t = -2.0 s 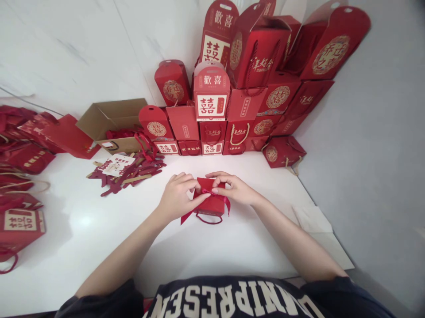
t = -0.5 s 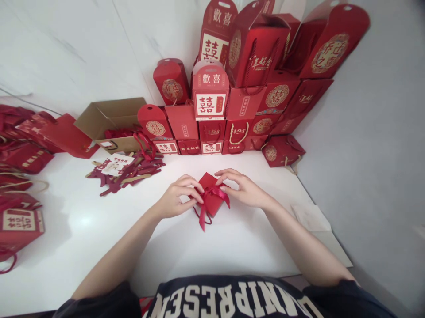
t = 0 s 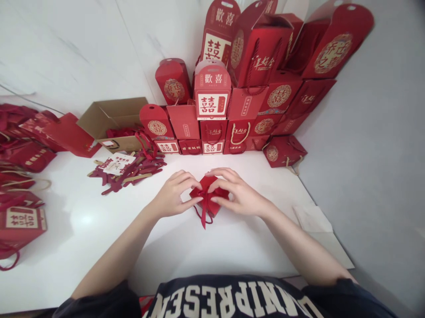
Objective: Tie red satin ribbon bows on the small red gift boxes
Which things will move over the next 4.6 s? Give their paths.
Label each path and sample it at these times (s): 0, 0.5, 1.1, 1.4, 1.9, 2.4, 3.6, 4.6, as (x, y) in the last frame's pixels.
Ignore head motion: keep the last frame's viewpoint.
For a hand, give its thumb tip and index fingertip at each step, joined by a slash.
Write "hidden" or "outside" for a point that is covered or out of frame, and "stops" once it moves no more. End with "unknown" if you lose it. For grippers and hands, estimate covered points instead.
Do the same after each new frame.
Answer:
red satin ribbon: (206, 195) (209, 189) (212, 190) (211, 192) (212, 191) (212, 191) (212, 187) (210, 185)
left hand: (199, 197)/(200, 192) (200, 185)/(196, 189) (198, 197)/(201, 195) (197, 196)/(205, 194) (197, 192)/(204, 190) (195, 193)/(204, 188) (208, 181)/(203, 192) (200, 176)/(195, 191)
right hand: (215, 201)/(209, 195) (223, 206)/(219, 207) (215, 174)/(210, 176) (211, 185)/(217, 185) (216, 183)/(218, 187) (216, 182)/(217, 187) (220, 182)/(224, 191) (224, 182)/(228, 192)

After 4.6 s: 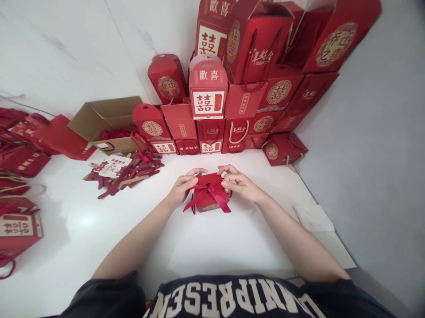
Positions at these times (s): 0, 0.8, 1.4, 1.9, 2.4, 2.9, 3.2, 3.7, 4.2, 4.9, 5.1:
small red gift box with red cord handles: (210, 193) (209, 192) (208, 195) (206, 197) (206, 196) (206, 196) (206, 195) (207, 197) (206, 200) stops
red satin ribbon: (209, 188) (209, 189) (210, 192) (208, 192) (207, 192) (208, 191) (208, 190) (208, 193) (206, 197) stops
left hand: (198, 179)/(193, 195) (199, 180)/(193, 194) (203, 191)/(194, 193) (203, 201)/(195, 193) (202, 204)/(197, 191) (202, 203)/(201, 190) (197, 199)/(194, 181) (192, 207)/(184, 210) (187, 211)/(182, 205) (198, 199)/(190, 204) (199, 198)/(190, 204)
right hand: (223, 184)/(227, 194) (229, 205)/(233, 217) (237, 209)/(241, 215) (218, 191)/(221, 191) (219, 187)/(225, 191) (220, 189)/(226, 191) (220, 189)/(225, 194) (219, 188)/(226, 192) (219, 181)/(218, 184) (215, 205)/(226, 200) (217, 200)/(217, 199)

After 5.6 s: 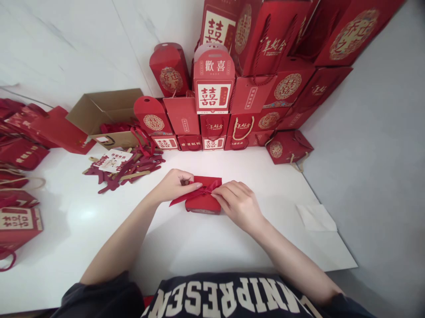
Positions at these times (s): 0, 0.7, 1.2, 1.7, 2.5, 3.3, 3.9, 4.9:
small red gift box with red cord handles: (205, 195) (210, 194) (213, 194) (213, 188) (213, 194) stops
red satin ribbon: (206, 190) (208, 190) (215, 189) stops
left hand: (201, 185)/(188, 192) (206, 184)/(190, 192) (210, 190)/(193, 194) (210, 184)/(194, 193) (214, 193)/(197, 193) (215, 191)/(196, 193) (216, 193)/(197, 193) (208, 199)/(200, 195)
right hand: (217, 195)/(214, 195) (223, 195)/(225, 199) (252, 192)/(248, 195) (200, 218)/(189, 212) (233, 190)/(229, 190) (224, 201)/(219, 178) (228, 200)/(221, 181) (217, 181)/(222, 187)

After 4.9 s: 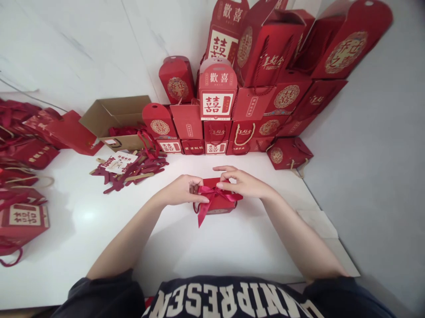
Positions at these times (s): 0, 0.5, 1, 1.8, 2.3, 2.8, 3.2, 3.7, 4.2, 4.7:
left hand: (210, 200)/(202, 197) (207, 202)/(195, 194) (207, 187)/(195, 194) (210, 187)/(195, 193) (213, 201)/(200, 193) (211, 201)/(201, 194) (209, 198)/(197, 192) (208, 182)/(195, 189) (212, 190)/(200, 192) (209, 180)/(200, 195)
right hand: (219, 184)/(223, 190) (225, 190)/(226, 194) (226, 185)/(223, 186) (232, 194)/(240, 202) (216, 191)/(217, 191) (215, 192)/(216, 193) (218, 193)/(217, 194) (223, 182)/(219, 184) (228, 191)/(231, 191) (232, 185)/(239, 194)

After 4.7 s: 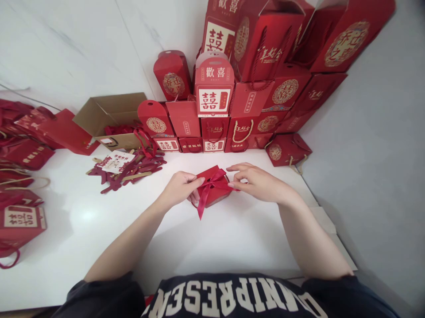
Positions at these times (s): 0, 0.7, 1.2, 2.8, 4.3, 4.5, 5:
small red gift box with red cord handles: (212, 187) (212, 189) (210, 189) outside stops
red satin ribbon: (210, 184) (212, 185) (208, 185) outside outside stops
small red gift box with gold cord handles: (288, 149) (288, 149) (288, 149) (288, 149) (281, 150) (277, 151) (277, 154)
left hand: (207, 178)/(198, 194) (210, 188)/(194, 193) (202, 204)/(197, 186) (65, 210)/outside (189, 182)/(186, 170) (163, 162)/(159, 158) (138, 141)/(138, 142)
right hand: (231, 183)/(237, 191) (232, 184)/(239, 191) (245, 180)/(241, 181) (254, 174)/(252, 174) (278, 146)/(284, 140) (277, 143)/(280, 136) (274, 145)/(280, 137)

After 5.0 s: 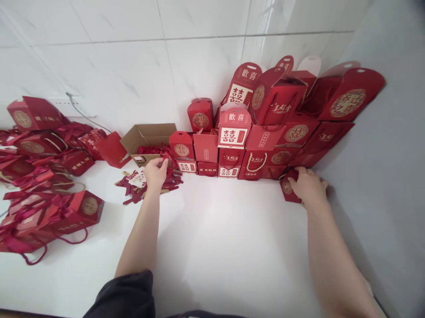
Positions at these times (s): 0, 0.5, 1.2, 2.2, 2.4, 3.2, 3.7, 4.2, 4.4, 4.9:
small red gift box with gold cord handles: (294, 185) (276, 194) (254, 197) (254, 197) (254, 197) (243, 199) (226, 197) (222, 198) stops
red satin ribbon: (165, 159) (177, 176) (207, 186) (279, 203) (297, 215) (290, 221) (264, 239) stops
left hand: (167, 160)/(165, 161) (185, 172)/(166, 141) (215, 188)/(201, 154) (234, 253)/(230, 259) (223, 279)/(214, 280) (230, 187)/(223, 196) (214, 190)/(224, 185) (215, 194)/(219, 192) (217, 193)/(218, 189) (221, 193)/(220, 190)
right hand: (290, 176)/(296, 169) (274, 185)/(275, 179) (232, 188)/(225, 195) (338, 149)/(325, 148) (385, 154)/(372, 148) (300, 165)/(293, 158) (239, 189)/(239, 187) (235, 190)/(234, 189) (234, 188)/(231, 187) (231, 189)/(230, 187)

